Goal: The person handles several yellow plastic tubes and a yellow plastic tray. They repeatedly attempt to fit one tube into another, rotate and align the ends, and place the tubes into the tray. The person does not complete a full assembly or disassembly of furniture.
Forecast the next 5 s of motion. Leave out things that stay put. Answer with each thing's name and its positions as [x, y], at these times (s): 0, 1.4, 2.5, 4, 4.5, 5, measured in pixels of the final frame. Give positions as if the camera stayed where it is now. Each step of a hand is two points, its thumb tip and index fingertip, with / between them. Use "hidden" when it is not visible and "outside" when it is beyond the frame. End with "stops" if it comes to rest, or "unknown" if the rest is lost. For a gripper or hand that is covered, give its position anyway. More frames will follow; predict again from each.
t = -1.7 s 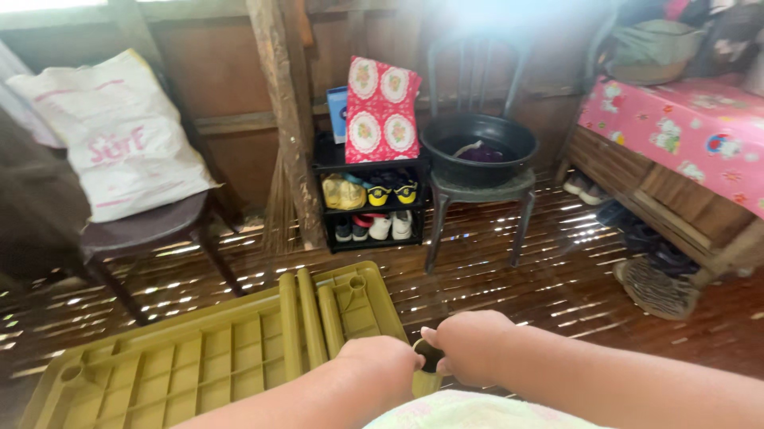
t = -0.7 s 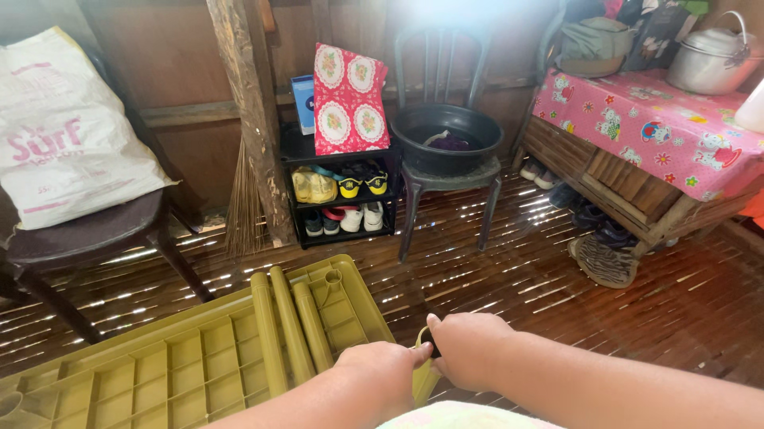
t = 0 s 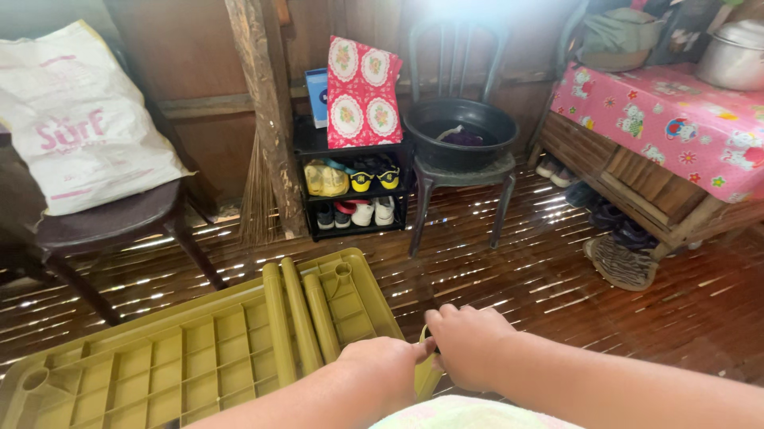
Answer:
left hand: [405, 402]/[436, 341] [400, 394]/[421, 362] [413, 396]/[451, 324] [404, 384]/[456, 337] [406, 395]/[453, 332] [400, 404]/[436, 331]
right hand: [439, 370]/[441, 332] [418, 346]/[433, 330] [427, 367]/[432, 348] [438, 348]/[441, 344] [440, 347]/[438, 337] [433, 343]/[439, 327]

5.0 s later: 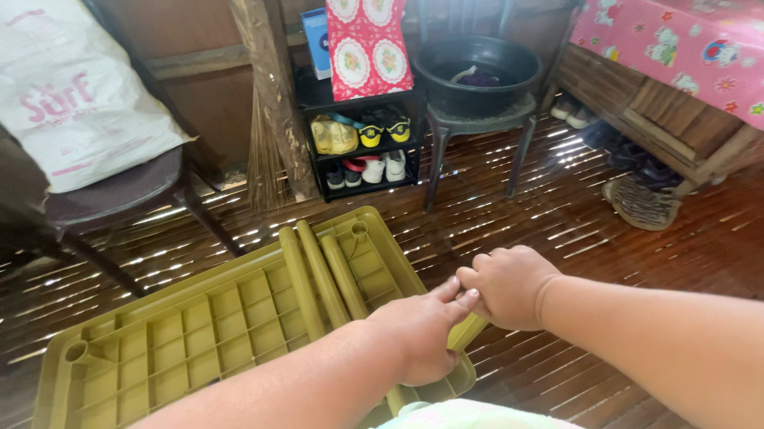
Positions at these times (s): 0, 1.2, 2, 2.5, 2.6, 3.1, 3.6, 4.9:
left hand: [446, 362]/[476, 289] [442, 374]/[468, 290] [438, 375]/[463, 293] [429, 375]/[454, 293] [429, 373]/[453, 291] [460, 352]/[471, 275] [448, 335]/[473, 295] [449, 365]/[470, 302]
right hand: [471, 301]/[475, 284] [462, 283]/[481, 283] [471, 312]/[480, 274] [476, 321]/[480, 275] [476, 324]/[477, 276] [480, 332]/[459, 286] [482, 336]/[465, 294] [479, 335]/[457, 285]

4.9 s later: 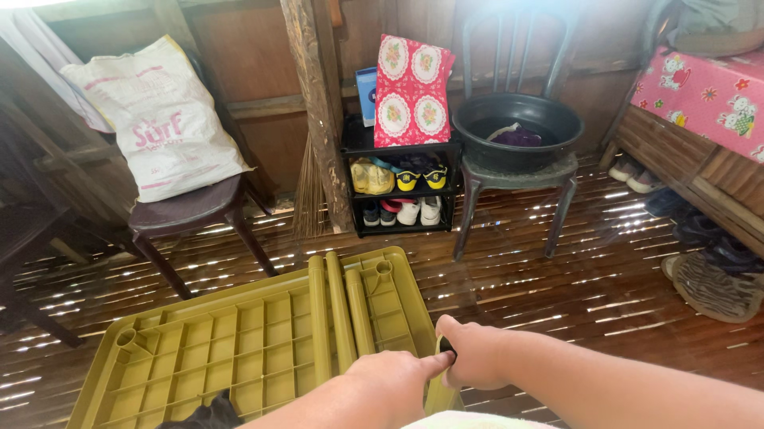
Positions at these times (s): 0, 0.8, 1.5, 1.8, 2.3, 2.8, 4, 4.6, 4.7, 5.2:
yellow plastic tube leg: [441, 387] [440, 388] [439, 390] [439, 389] [439, 391] [436, 395] [442, 402] [443, 405] stops
left hand: [413, 411]/[451, 352] [428, 426]/[448, 349] outside/[447, 349] [432, 428]/[450, 348] [424, 425]/[453, 348] [402, 408]/[452, 354] [411, 419]/[450, 355] stops
right hand: [451, 387]/[445, 333] [449, 380]/[444, 329] [449, 381]/[444, 330] [451, 380]/[445, 329] [443, 375]/[456, 338] [439, 372]/[460, 336] [448, 383]/[452, 332] [449, 386]/[456, 339] stops

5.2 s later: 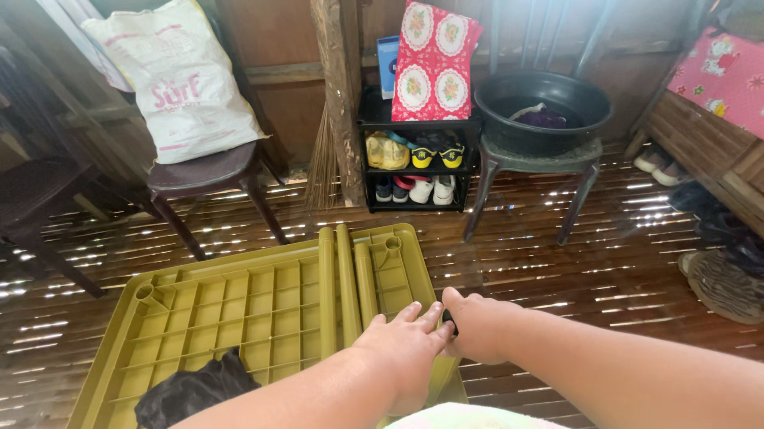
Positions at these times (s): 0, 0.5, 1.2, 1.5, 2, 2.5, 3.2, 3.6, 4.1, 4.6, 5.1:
yellow plastic tube leg: [443, 372] [450, 368] [452, 368] [450, 367] [441, 360] [442, 354] [443, 349] [444, 352] [447, 355] stops
left hand: [402, 384]/[447, 323] [417, 374]/[448, 322] [423, 365]/[447, 324] [419, 369]/[447, 324] [411, 365]/[450, 328] [404, 368]/[450, 326] [401, 370]/[452, 320] [413, 378]/[453, 315] [406, 384]/[450, 316] [409, 382]/[454, 320] [423, 376]/[433, 344]
right hand: [444, 353]/[457, 310] [445, 353]/[455, 309] [448, 351]/[452, 310] [450, 349]/[452, 311] [446, 360]/[450, 311] [445, 358]/[452, 311] [450, 343]/[456, 307] [458, 331]/[464, 304] [455, 337]/[461, 298] [456, 347]/[463, 304] [447, 327]/[457, 314]

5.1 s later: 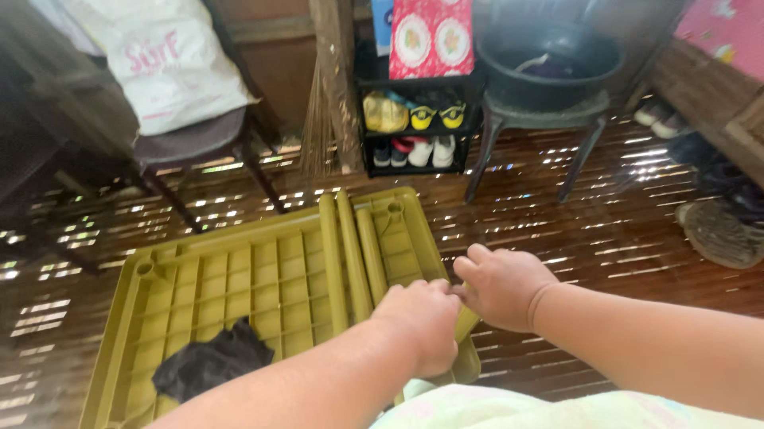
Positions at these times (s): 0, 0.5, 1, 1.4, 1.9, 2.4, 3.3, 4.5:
yellow plastic tube leg: [464, 322] [454, 324] [444, 320] [445, 322] [446, 320] [444, 334] [457, 335] [457, 322]
left hand: [441, 342]/[447, 310] [375, 383]/[372, 378] [330, 392]/[329, 390] [345, 362]/[346, 344] [441, 321]/[447, 266] [474, 306]/[473, 279] [473, 293]/[463, 293] [449, 313]/[458, 299]
right hand: [460, 293]/[470, 279] [459, 277]/[469, 277] [457, 270]/[467, 272] [457, 276]/[479, 266] [465, 329]/[472, 257] [504, 281]/[486, 274] [510, 302]/[504, 304] [461, 304]/[463, 278]

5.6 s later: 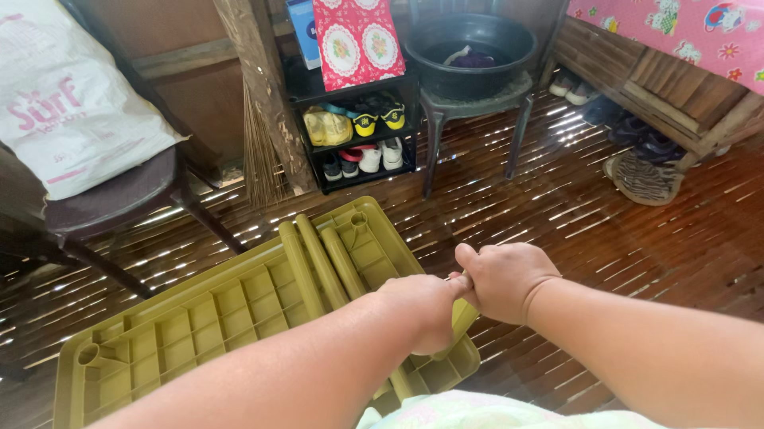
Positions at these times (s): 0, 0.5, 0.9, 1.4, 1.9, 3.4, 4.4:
left hand: [429, 342]/[466, 283] [433, 330]/[463, 287] [450, 332]/[482, 255] [452, 331]/[478, 253] [449, 330]/[478, 253] [442, 327]/[473, 254] [441, 351]/[471, 293]
right hand: [458, 278]/[475, 265] [454, 278]/[473, 261] [466, 294]/[470, 283] [468, 281]/[467, 273] [470, 278]/[478, 284] [470, 283]/[476, 281] [472, 305]/[467, 269]

